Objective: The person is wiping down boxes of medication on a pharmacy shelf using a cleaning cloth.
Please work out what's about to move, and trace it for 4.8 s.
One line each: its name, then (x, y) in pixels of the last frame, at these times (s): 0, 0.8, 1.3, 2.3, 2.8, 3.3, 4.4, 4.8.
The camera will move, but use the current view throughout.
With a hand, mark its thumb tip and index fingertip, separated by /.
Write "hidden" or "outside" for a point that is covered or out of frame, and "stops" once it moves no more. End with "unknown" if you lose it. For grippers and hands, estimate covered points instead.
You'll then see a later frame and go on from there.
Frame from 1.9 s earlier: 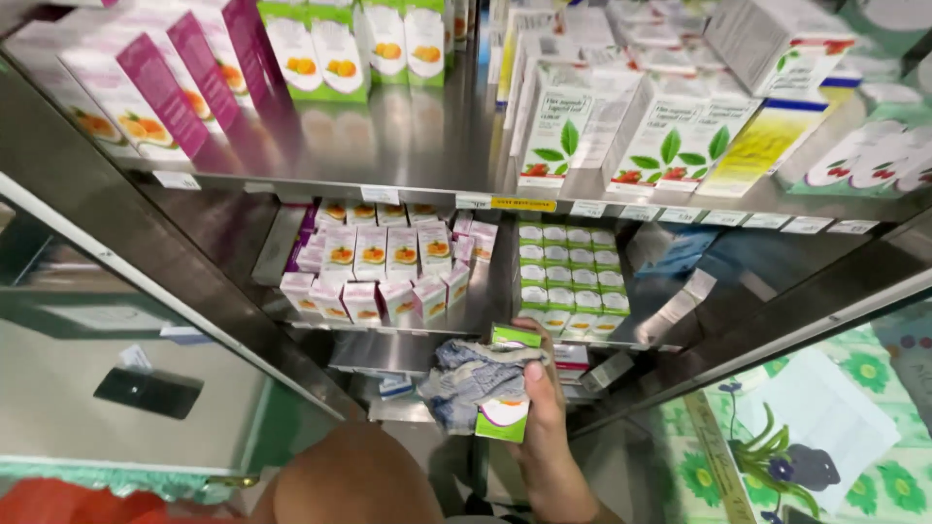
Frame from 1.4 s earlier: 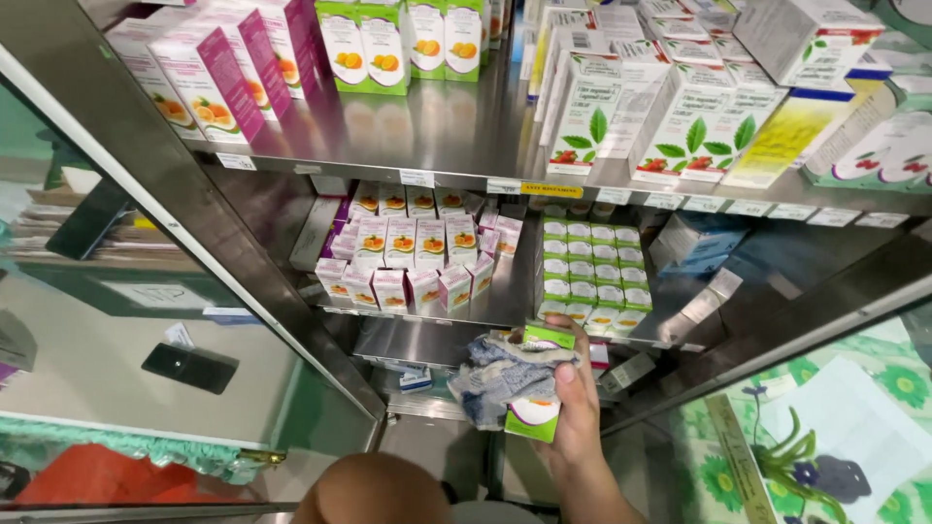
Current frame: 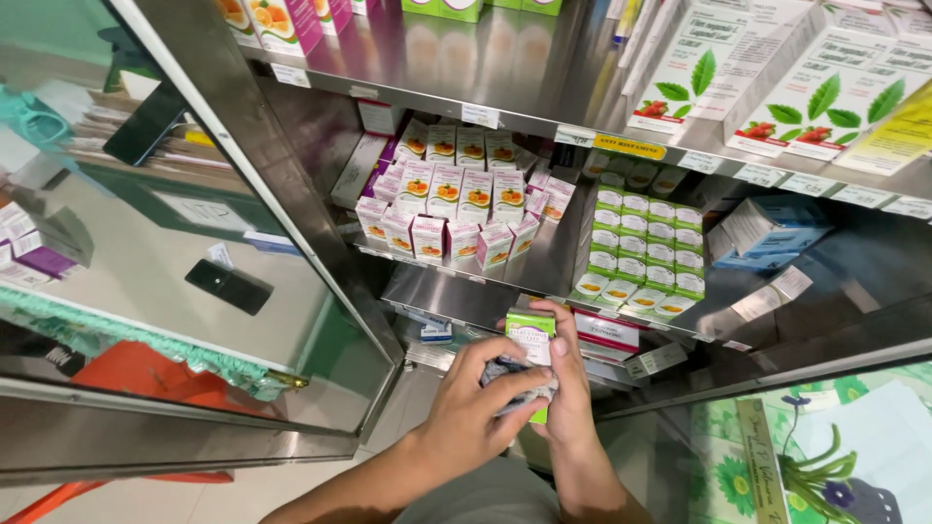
blue-grey cleaning cloth: (517, 386) (446, 403) (471, 407) (507, 365) (494, 360) (496, 328) (482, 372) (506, 374)
green and white medicine box: (532, 364) (476, 411) (491, 391) (534, 361) (521, 341) (530, 304) (503, 343) (527, 342)
left hand: (538, 396)/(542, 369) (481, 418)/(472, 384) (499, 420)/(489, 385) (533, 387)/(526, 349) (518, 379)/(513, 347) (516, 344)/(519, 313) (503, 381)/(507, 358) (524, 387)/(529, 358)
right hand: (556, 343)/(533, 310) (501, 377)/(461, 336) (516, 371)/(482, 325) (572, 339)/(542, 299) (551, 316)/(526, 288) (558, 288)/(536, 262) (536, 334)/(525, 296) (561, 335)/(540, 296)

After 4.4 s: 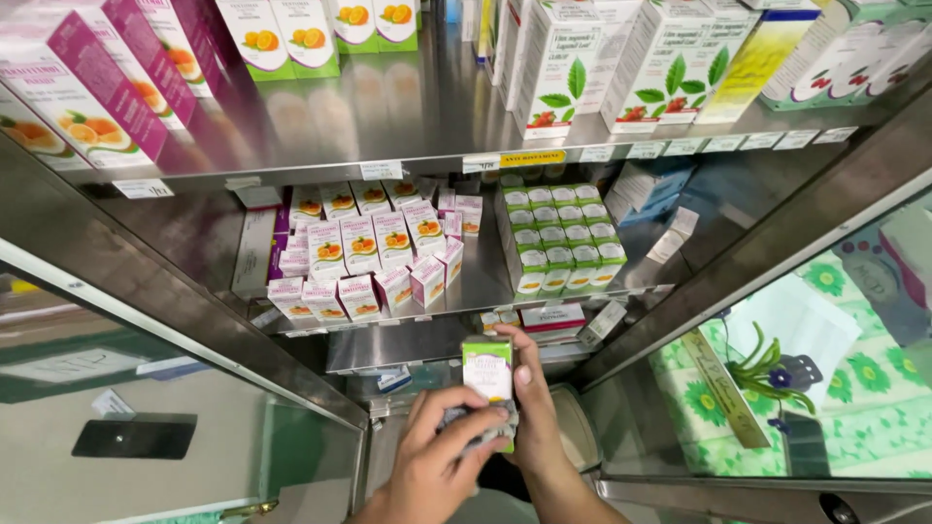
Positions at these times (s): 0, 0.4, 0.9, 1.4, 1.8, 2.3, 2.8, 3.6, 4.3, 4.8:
blue-grey cleaning cloth: (481, 426) (503, 418) (525, 383) (536, 339) (553, 339) (535, 329) (545, 340) (566, 400) (556, 403) (523, 347)
green and white medicine box: (489, 389) (520, 380) (546, 366) (577, 367) (601, 359) (577, 359) (569, 359) (607, 345) (583, 353) (557, 350)
left hand: (502, 426)/(500, 404) (522, 421)/(520, 396) (542, 389)/(542, 368) (550, 350)/(553, 331) (572, 351)/(571, 326) (548, 340)/(554, 320) (563, 346)/(567, 323) (581, 406)/(583, 389) (556, 381)/(571, 368) (530, 346)/(551, 325)
right hand: (519, 371)/(491, 332) (540, 362)/(504, 326) (569, 348)/(525, 318) (581, 345)/(538, 316) (601, 335)/(556, 309) (584, 336)/(545, 310) (572, 317)/(534, 317) (603, 327)/(554, 313) (587, 329)/(526, 304) (520, 374)/(547, 326)

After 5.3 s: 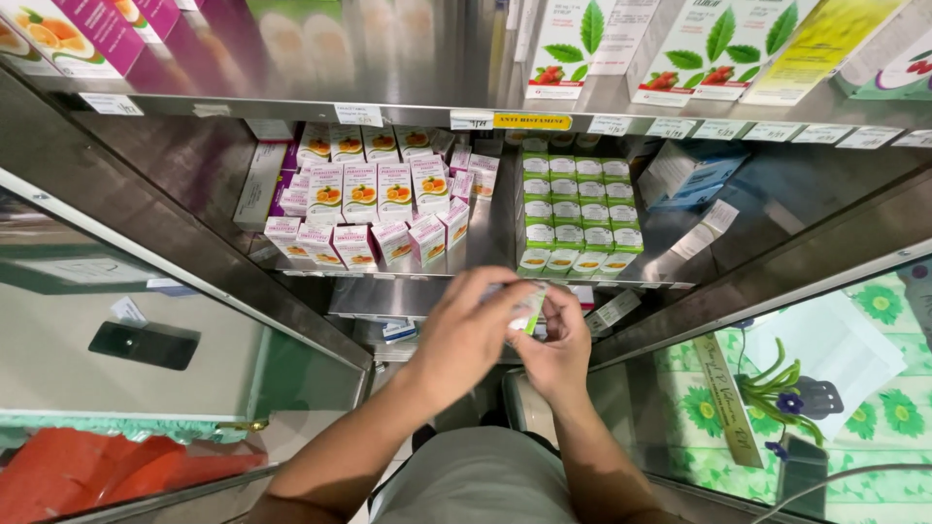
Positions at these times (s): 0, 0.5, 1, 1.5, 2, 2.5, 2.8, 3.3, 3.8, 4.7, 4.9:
blue-grey cleaning cloth: (502, 303) (508, 327) (545, 289) (537, 289) (538, 287) (521, 313) (509, 321) (489, 268) (327, 154) (316, 57) (292, 35)
green and white medicine box: (527, 310) (551, 283) (583, 261) (575, 242) (575, 241) (572, 232) stops
left hand: (515, 310)/(534, 292) (512, 300)/(522, 290) (555, 298)/(551, 265) (547, 286)/(540, 267) (553, 282)/(540, 267) (543, 288)/(531, 285) (519, 284)/(514, 284) (475, 252)/(482, 252) (323, 117)/(294, 76) outside outside
right hand: (501, 327)/(543, 288) (522, 305)/(564, 273) (553, 284)/(596, 278) (548, 272)/(585, 260) (567, 275)/(583, 262) (565, 265)/(576, 282) (564, 260)/(571, 280) unknown

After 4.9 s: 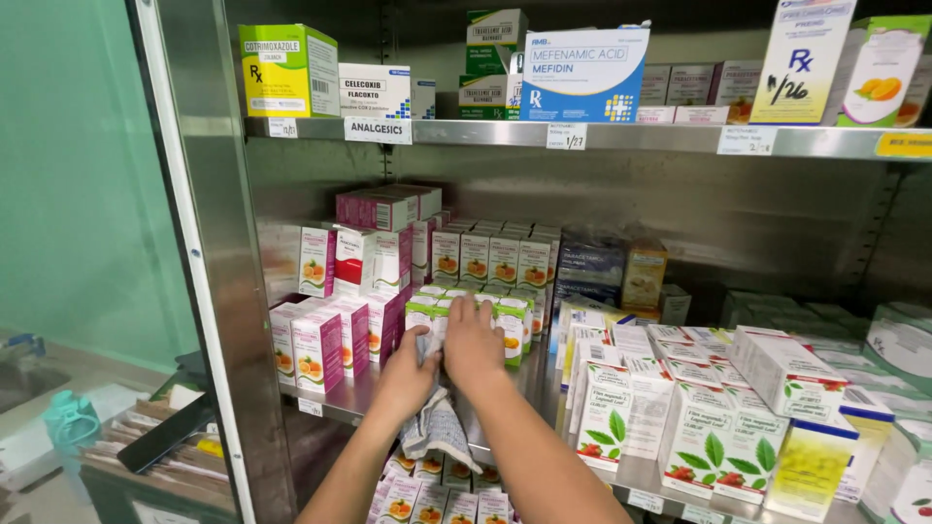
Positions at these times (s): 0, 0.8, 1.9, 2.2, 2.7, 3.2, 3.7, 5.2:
blue-grey cleaning cloth: (434, 408) outside outside outside outside outside outside outside
green and white medicine box: (450, 323) (532, 509) outside outside outside outside outside outside
left hand: (442, 360)/(433, 333) (466, 506)/(470, 468) outside outside outside outside outside outside
right hand: (444, 354)/(457, 301) outside/(547, 483) outside outside outside outside outside outside

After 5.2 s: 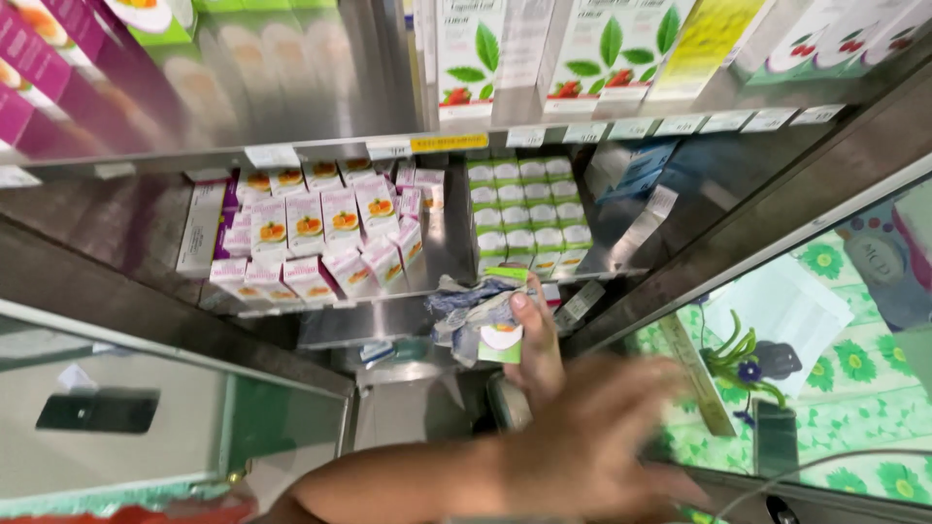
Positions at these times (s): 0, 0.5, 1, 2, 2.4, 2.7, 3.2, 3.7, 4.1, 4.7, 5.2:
blue-grey cleaning cloth: (470, 309) (471, 295) (524, 322) (559, 337) (553, 335) (541, 341) (547, 345) (544, 361) (530, 348) (518, 382) (521, 391)
green and white medicine box: (504, 316) (506, 296) (564, 322) (554, 348) (552, 362) (544, 372) (545, 371) (544, 362) (527, 372) (526, 345) (546, 339)
right hand: (517, 307)/(504, 278) (523, 283)/(499, 232) (588, 317)/(564, 276) (606, 337)/(545, 296) (606, 337)/(542, 313) (597, 344)/(539, 316) (599, 341)/(537, 312) (599, 339)/(539, 312) (573, 337)/(515, 313) (574, 332)/(522, 305) (564, 326)/(532, 306)

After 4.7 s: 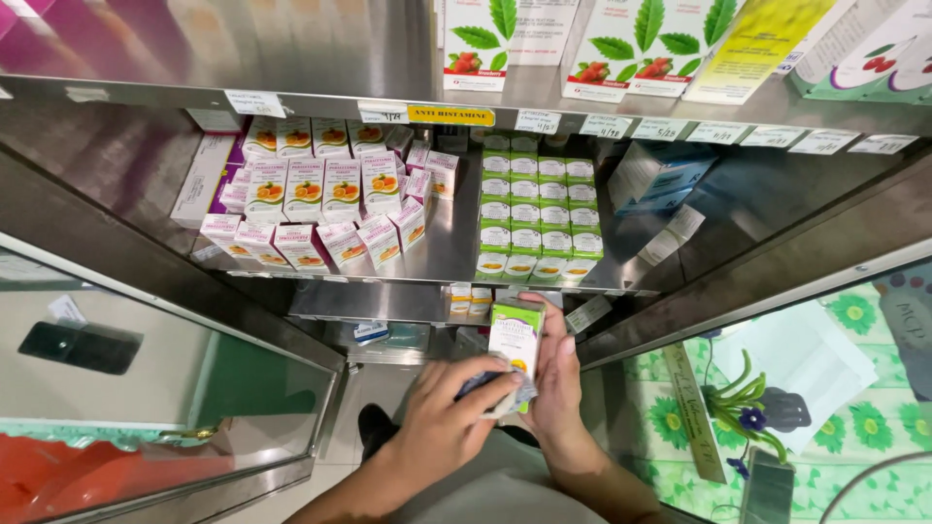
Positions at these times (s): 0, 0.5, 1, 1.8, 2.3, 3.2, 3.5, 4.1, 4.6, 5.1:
blue-grey cleaning cloth: (498, 387) (499, 398) (534, 390) (523, 394) (522, 420) (503, 356) (490, 343) (503, 330) (522, 323) (528, 317)
green and white medicine box: (513, 349) (536, 346) (532, 346) (525, 353) (538, 361) (522, 366) (525, 359) (528, 324) (555, 282) (553, 275)
left hand: (493, 399)/(512, 372) (492, 399)/(512, 382) (513, 386)/(540, 377) (507, 385)/(534, 382) (509, 415)/(532, 414) (501, 366)/(522, 342) (490, 361)/(513, 338) (506, 334)/(519, 318) (527, 317)/(528, 292) (532, 304)/(535, 276)
right hand: (566, 343)/(516, 305) (557, 335)/(527, 308) (565, 329)/(520, 315) (561, 342)/(520, 318) (570, 355)/(519, 328) (505, 380)/(507, 345) (502, 376)/(537, 330) (505, 342)/(540, 303) (530, 298)/(574, 288) (555, 296)/(573, 275)

